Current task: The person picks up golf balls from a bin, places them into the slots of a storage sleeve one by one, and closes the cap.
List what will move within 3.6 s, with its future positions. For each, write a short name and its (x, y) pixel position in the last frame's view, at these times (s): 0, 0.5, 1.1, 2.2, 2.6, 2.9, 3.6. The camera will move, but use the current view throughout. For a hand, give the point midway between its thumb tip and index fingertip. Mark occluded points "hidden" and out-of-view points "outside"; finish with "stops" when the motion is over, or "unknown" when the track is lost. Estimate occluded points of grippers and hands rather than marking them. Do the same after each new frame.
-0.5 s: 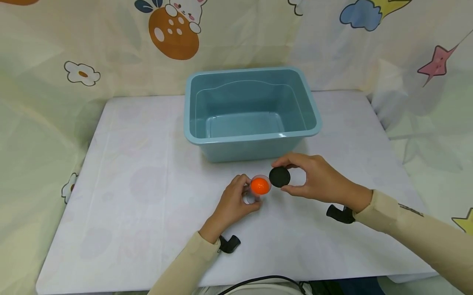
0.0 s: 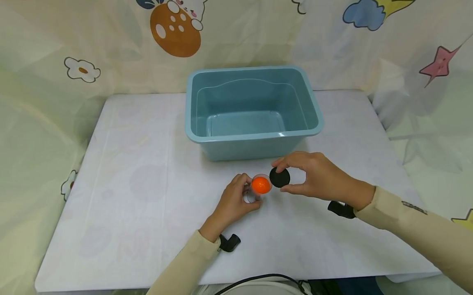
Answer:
black round cap: (279, 177) (275, 178) (269, 181) (261, 184) (261, 183) stops
left hand: (259, 196) (258, 196) (259, 196) (246, 188) (242, 190) (247, 194) (254, 198)
right hand: (282, 182) (276, 182) (267, 185) (257, 190) (257, 187) (270, 185) (268, 198)

